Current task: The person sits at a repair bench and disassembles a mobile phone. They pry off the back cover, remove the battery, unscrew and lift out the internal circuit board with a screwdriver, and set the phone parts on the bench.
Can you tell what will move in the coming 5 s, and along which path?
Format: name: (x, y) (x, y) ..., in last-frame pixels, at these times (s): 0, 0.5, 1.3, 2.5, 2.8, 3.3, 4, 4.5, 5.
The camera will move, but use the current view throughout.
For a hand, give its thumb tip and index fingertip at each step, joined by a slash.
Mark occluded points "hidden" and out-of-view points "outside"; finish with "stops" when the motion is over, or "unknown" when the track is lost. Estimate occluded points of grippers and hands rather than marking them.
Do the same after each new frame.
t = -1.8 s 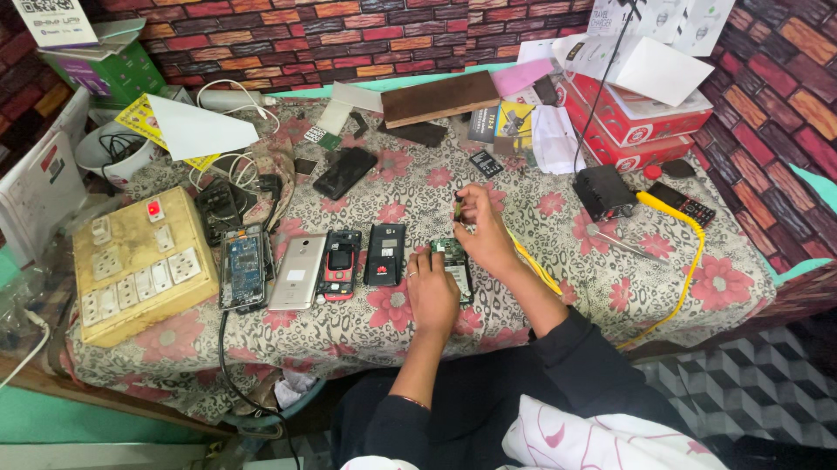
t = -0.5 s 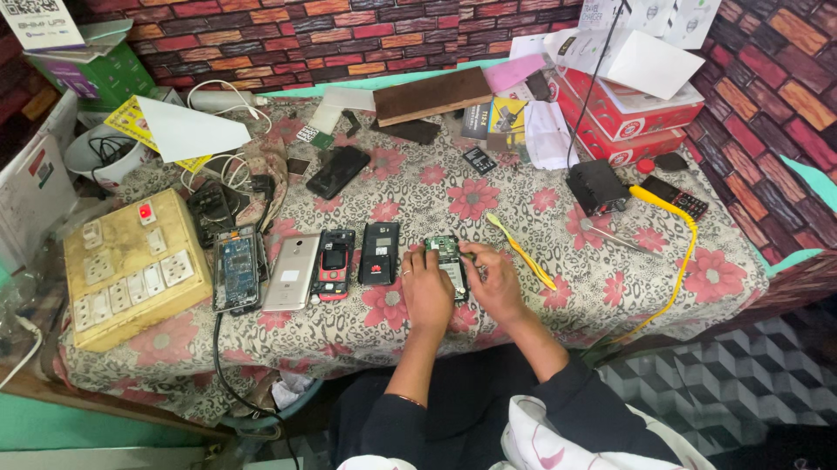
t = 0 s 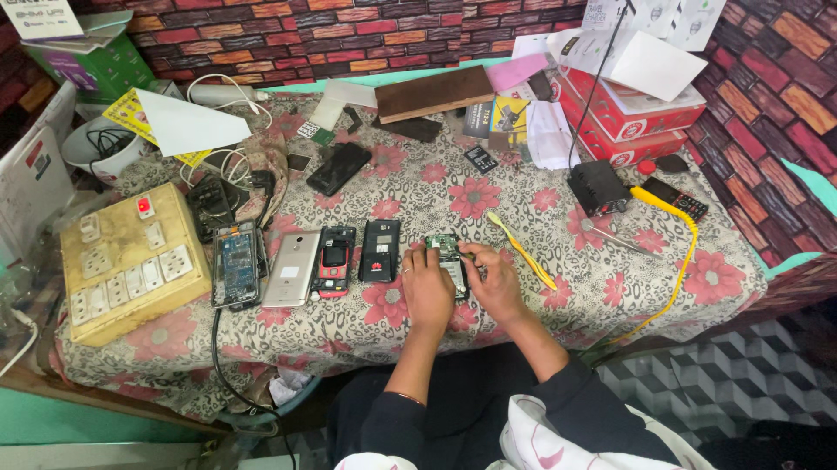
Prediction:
small black and yellow screwdriver: (469, 257) (472, 251) (479, 246) (458, 210) (457, 208) (452, 208) (468, 240) stops
right hand: (464, 259)/(479, 258) (466, 254)/(480, 248) (471, 250)/(489, 241) (452, 222)/(461, 195) (452, 223)/(460, 197) (449, 225)/(458, 192) (458, 247)/(457, 240) (453, 258)/(454, 234) (453, 258)/(454, 237)

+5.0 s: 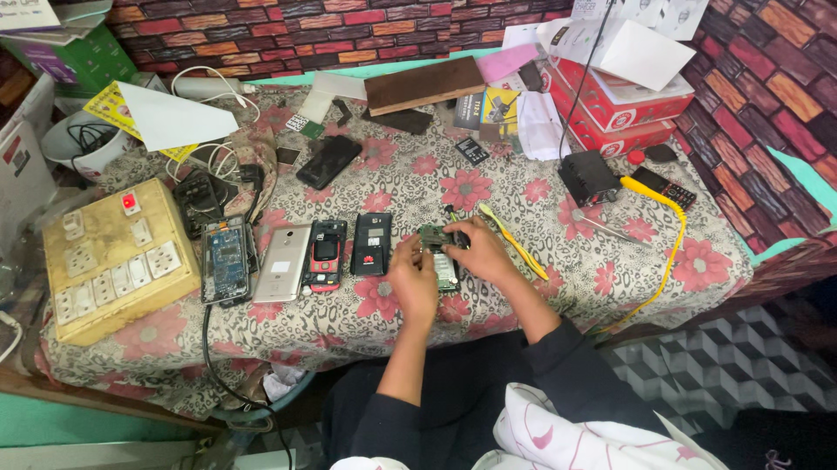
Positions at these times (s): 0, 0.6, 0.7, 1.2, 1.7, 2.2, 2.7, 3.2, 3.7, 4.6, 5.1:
small black and yellow screwdriver: (458, 231) (472, 224) (473, 225) (476, 226) (454, 269) (451, 264) (456, 239) (477, 235) (496, 231) (454, 237) (472, 238)
green phone circuit board: (433, 238) (429, 238) (416, 235) (370, 235) (377, 242) (376, 242) (391, 252) (409, 254) (427, 257) (433, 258) (429, 250)
opened black phone body with white label: (442, 262) (442, 262) (442, 262) (442, 262) (442, 262) (437, 254) (429, 222) (374, 234) stops
left hand: (427, 252)/(419, 237) (408, 253)/(407, 247) (398, 250)/(396, 244) (353, 250)/(351, 245) (361, 266)/(360, 261) (358, 267)/(355, 262) (374, 272)/(369, 268) (411, 270)/(409, 269) (433, 295)/(423, 273) (420, 298)/(422, 274) (398, 257)/(407, 261)
right hand: (446, 251)/(447, 230) (460, 240)/(458, 225) (462, 239)/(461, 223) (467, 238)/(464, 223) (443, 284)/(442, 271) (446, 288)/(447, 274) (437, 241)/(439, 229) (385, 252)/(381, 244) (489, 237)/(477, 231) (457, 246)/(449, 240) (466, 242)/(460, 232)

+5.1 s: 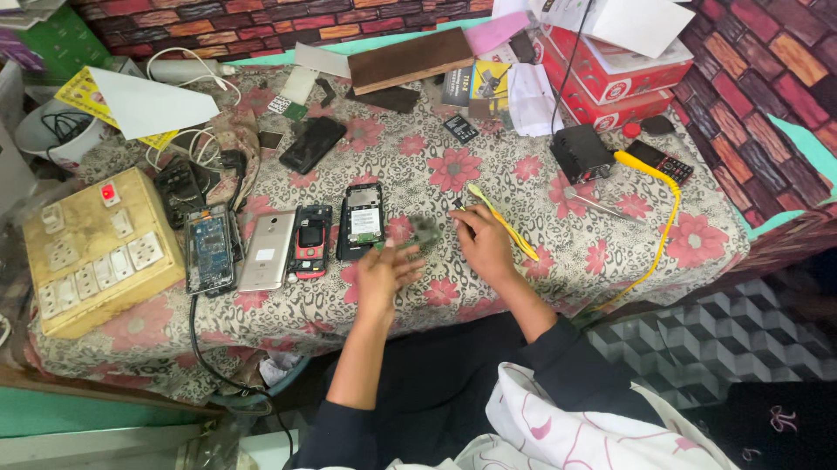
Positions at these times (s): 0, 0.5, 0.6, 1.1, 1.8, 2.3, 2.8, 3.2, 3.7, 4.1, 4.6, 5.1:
small black and yellow screwdriver: (464, 219) (465, 219) (465, 221) (465, 223) (463, 226) (463, 226) (485, 219) stops
green phone circuit board: (421, 232) (421, 234) (420, 227) (402, 228) (418, 245) (426, 245) stops
left hand: (390, 240)/(400, 245) (384, 246)/(396, 250) (378, 248)/(391, 252) (391, 263)/(389, 251) (412, 299)/(416, 265) (424, 265)/(412, 232) (414, 247)/(411, 223) (401, 232)/(413, 227) (421, 214)/(427, 200) (438, 209)/(442, 200) (399, 193)/(391, 182) (390, 230)/(390, 231)
right hand: (458, 224)/(451, 213) (457, 223)/(450, 213) (457, 224)/(450, 213) (457, 224)/(451, 213) (455, 227)/(447, 218) (454, 227)/(447, 218) (473, 216)/(467, 204) stops

